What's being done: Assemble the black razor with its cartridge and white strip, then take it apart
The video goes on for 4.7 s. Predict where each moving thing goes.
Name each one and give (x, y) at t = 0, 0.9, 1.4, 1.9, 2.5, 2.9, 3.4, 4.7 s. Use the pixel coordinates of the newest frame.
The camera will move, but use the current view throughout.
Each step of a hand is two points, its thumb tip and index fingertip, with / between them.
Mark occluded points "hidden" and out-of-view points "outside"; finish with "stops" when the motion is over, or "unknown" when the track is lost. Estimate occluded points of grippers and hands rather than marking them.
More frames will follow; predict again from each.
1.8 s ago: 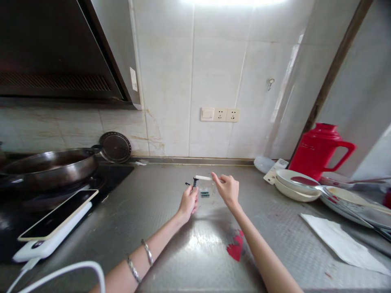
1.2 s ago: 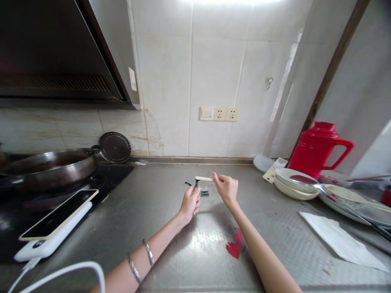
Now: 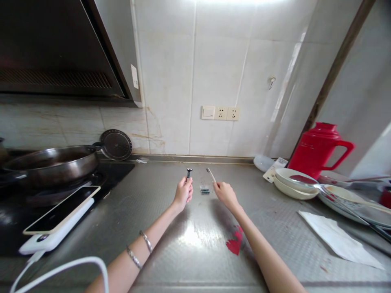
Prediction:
black razor handle: (188, 177) (189, 178) (188, 178) (188, 177) (187, 178) (187, 178) (185, 177) (195, 183)
white toothbrush: (214, 181) (201, 202) stops
green and black razor cartridge: (205, 190) (205, 190) (205, 190) (205, 190) (203, 189) (204, 179) (198, 171) (196, 172)
left hand: (193, 178)/(191, 184) (193, 178)/(192, 184) (192, 178)/(191, 184) (191, 179)/(190, 184) (192, 179)/(190, 184) (192, 179)/(191, 183) (187, 178)/(189, 178) (200, 187)/(195, 186)
right hand: (215, 184)/(215, 192) (201, 198)/(202, 201) (207, 185)/(208, 189) (206, 190)/(204, 191) (207, 189)/(205, 192) (207, 182)/(204, 183) (201, 172)/(198, 169) (200, 174)/(198, 173)

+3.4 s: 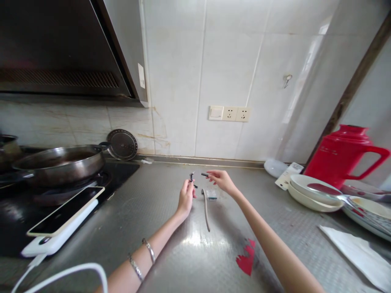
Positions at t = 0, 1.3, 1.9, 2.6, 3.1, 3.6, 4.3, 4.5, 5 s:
black razor handle: (191, 181) (202, 188) (203, 189) (204, 189) (204, 190) (198, 189) (196, 186) (200, 194) (199, 200)
green and black razor cartridge: (205, 175) (203, 177) (203, 178) (205, 178) (205, 179) (203, 174) (193, 173) (198, 184) (198, 189)
left hand: (194, 182)/(196, 182) (207, 192)/(202, 191) (207, 192)/(202, 191) (209, 193)/(203, 192) (209, 193)/(204, 193) (202, 186)/(203, 185) (193, 180)/(195, 180) (182, 179)/(183, 177) (181, 180)/(183, 179)
right hand: (208, 176)/(205, 173) (208, 179)/(205, 178) (208, 180)/(206, 178) (210, 181)/(206, 178) (210, 181)/(206, 179) (210, 172)/(206, 173) (196, 190)/(200, 201) (202, 196)/(205, 204) (200, 201)/(202, 204)

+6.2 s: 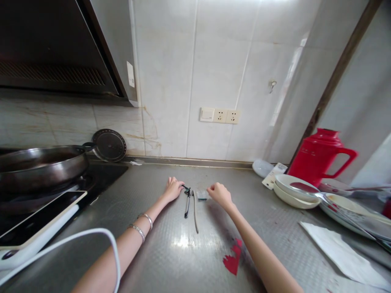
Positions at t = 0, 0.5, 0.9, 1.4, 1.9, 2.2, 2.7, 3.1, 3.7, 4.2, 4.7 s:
black razor handle: (187, 205) (187, 205) (187, 205) (187, 205) (187, 205) (187, 205) (187, 205) (187, 205) (187, 205) (188, 202) (192, 190)
green and black razor cartridge: (188, 191) (188, 191) (188, 191) (188, 191) (188, 191) (188, 191) (188, 191) (188, 191) (188, 191) (188, 191) (192, 178)
green and black razor cartridge: (184, 186) (183, 183) (189, 184) (190, 191) (193, 189) (203, 193) (202, 196) stops
left hand: (183, 187)/(185, 185) (181, 183)/(182, 185) (186, 184)/(188, 189) (187, 189)/(188, 196) (185, 184)/(188, 188) (183, 183)/(183, 190) (184, 185)/(183, 192) (185, 187)/(183, 195) (191, 204)/(185, 208) (189, 207)/(185, 210) (192, 197)/(188, 199)
right hand: (211, 191)/(211, 196) (210, 189)/(210, 195) (200, 185)/(196, 183) (195, 193)/(192, 190) (198, 192)/(197, 190) (207, 195)/(207, 194) (207, 197)/(206, 195) (206, 197)/(205, 195) (209, 190)/(207, 191) (207, 190)/(206, 191) (193, 187)/(193, 186)

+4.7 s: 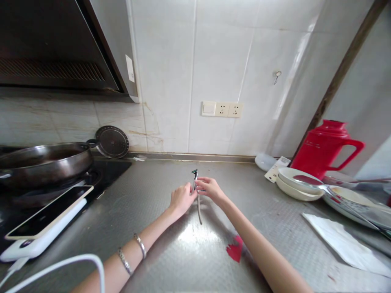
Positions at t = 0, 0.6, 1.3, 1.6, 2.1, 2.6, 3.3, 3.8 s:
black razor handle: (194, 184) (215, 178) (247, 197) (247, 198) (255, 202) stops
white toothbrush: (199, 205) (199, 205) (199, 203) (199, 203) (199, 193) (219, 189) (259, 199) (255, 199)
green and black razor cartridge: (194, 172) (214, 163) (239, 185) stops
left hand: (195, 190)/(191, 192) (198, 194)/(194, 198) (201, 205)/(196, 208) (201, 206)/(197, 209) (199, 197)/(197, 201) (220, 201)/(213, 200) (200, 194)/(199, 185) (200, 194)/(200, 187)
right hand: (196, 181)/(196, 180) (214, 175)/(214, 173) (245, 192)/(245, 198) (246, 193)/(245, 196) (220, 186)/(218, 184) (218, 184)/(215, 181) (255, 193)/(255, 197) (251, 192)/(250, 194)

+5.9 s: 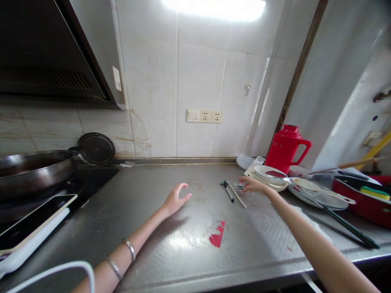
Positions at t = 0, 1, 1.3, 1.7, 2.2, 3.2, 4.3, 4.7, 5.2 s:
black razor handle: (229, 193) (229, 193) (229, 193) (229, 193) (229, 193) (229, 193) (230, 191) (215, 181) (199, 188)
green and black razor cartridge: (223, 183) (223, 183) (223, 183) (223, 183) (223, 183) (223, 183) (223, 182) (206, 172) (191, 178)
left hand: (189, 194)/(189, 188) (187, 195)/(187, 191) (172, 190)/(173, 188) (150, 192)/(150, 188) (151, 193)/(151, 188) (150, 193)/(151, 189) (152, 191)/(152, 187) (191, 182)/(190, 188) (199, 185)/(197, 195)
right hand: (244, 191)/(237, 180) (237, 181)/(236, 176) (219, 175)/(217, 176) (203, 187)/(201, 184) (207, 192)/(205, 190) (208, 192)/(205, 189) (232, 194)/(231, 194) (217, 186)/(215, 184) (200, 195)/(200, 192)

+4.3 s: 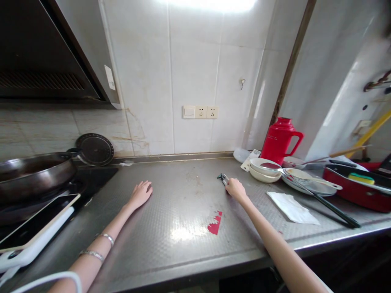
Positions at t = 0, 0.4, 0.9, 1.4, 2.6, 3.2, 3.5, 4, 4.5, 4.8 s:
black razor handle: (225, 184) (210, 175) (195, 182) (171, 188) stops
white toothbrush: (227, 178) (227, 178) (227, 178) (229, 184) (215, 182) (182, 189) stops
green and black razor cartridge: (220, 176) (203, 167) (188, 173) (168, 177) stops
left hand: (151, 188)/(151, 184) (189, 177)/(188, 183) (196, 180)/(195, 189) (172, 184)/(169, 189) (173, 189)/(170, 192) (174, 187)/(170, 192) stops
right hand: (229, 187)/(227, 187) (214, 180)/(212, 178) (197, 189)/(197, 186) (225, 183)/(224, 184) (214, 182)/(217, 187) (181, 189)/(184, 190) (180, 189)/(185, 191) (228, 181)/(223, 176) (240, 185)/(234, 178) (233, 183)/(228, 175)

